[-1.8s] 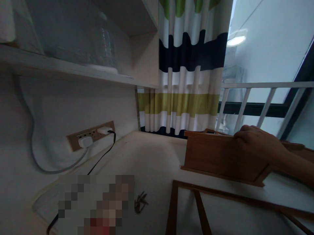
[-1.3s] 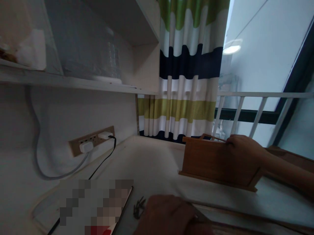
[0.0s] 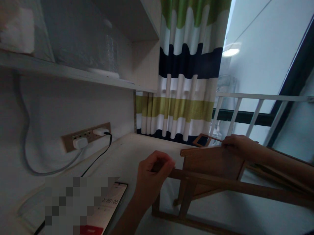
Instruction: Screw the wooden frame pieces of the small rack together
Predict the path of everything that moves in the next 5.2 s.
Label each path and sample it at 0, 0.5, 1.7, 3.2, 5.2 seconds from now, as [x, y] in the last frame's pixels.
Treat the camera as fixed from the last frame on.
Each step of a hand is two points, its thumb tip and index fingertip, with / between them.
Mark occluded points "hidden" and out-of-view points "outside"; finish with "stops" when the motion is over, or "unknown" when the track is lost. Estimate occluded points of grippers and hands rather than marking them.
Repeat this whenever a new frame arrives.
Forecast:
wooden shelf panel: [211, 170] [201, 172] [195, 164] [190, 169] [222, 181]
wooden ladder-shaped side frame: [231, 209] [224, 205] [225, 196] [237, 204] outside
left hand: [173, 161]/[170, 164] [178, 179]/[179, 163] [183, 172]/[184, 164] [197, 183]/[199, 167] [250, 203]/[247, 181]
right hand: [228, 146]/[223, 149] [219, 144]/[214, 148] [204, 135]/[196, 140] [193, 130]/[195, 133] [210, 146]/[217, 152]

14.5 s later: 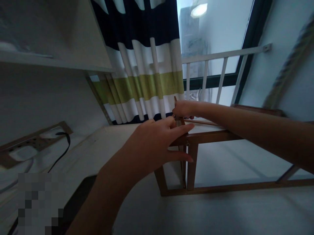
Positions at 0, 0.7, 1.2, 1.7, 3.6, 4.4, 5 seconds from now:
wooden ladder-shaped side frame: [231, 162] [235, 164] [236, 166] [238, 165] [235, 164] [238, 166] [239, 166]
left hand: [190, 156]/[193, 126] [198, 154]/[191, 138] [193, 150]/[183, 146] [194, 149]/[183, 145] [192, 154]/[188, 145] [189, 151]/[181, 146] [179, 152]/[180, 146]

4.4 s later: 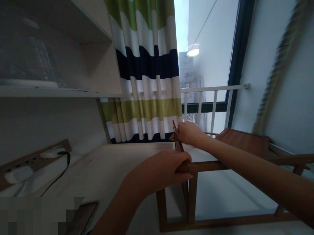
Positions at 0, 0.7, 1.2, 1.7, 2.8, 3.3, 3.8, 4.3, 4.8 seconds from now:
small metal hex key: hidden hidden hidden hidden hidden [175, 122] [222, 175] [205, 178] [205, 181]
left hand: [191, 179]/[184, 173] [183, 179]/[184, 173] [184, 173]/[185, 171] [185, 169]/[186, 167] [181, 165]/[185, 166] [183, 165]/[185, 167] [183, 166]/[186, 167] [186, 172]/[185, 169] [186, 176]/[187, 170]

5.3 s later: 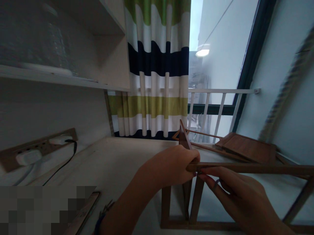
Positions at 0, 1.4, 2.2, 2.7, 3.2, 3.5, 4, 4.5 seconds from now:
wooden ladder-shaped side frame: [239, 198] [239, 197] [241, 199] [242, 199] [236, 198] [233, 196] stops
small metal hex key: [217, 183] [212, 177] [212, 179] [211, 180] [218, 181] [206, 175] [203, 174] [203, 175]
left hand: [194, 173]/[197, 168] [193, 167]/[193, 168] [193, 167]/[193, 170] [194, 168]/[193, 169] [192, 168]/[194, 169] stops
right hand: [209, 177]/[201, 173] [204, 176]/[202, 177] [206, 177]/[204, 181] [204, 177]/[202, 178] [226, 190]/[221, 192] [213, 185]/[206, 185] [215, 186]/[206, 188] [210, 186]/[201, 182]

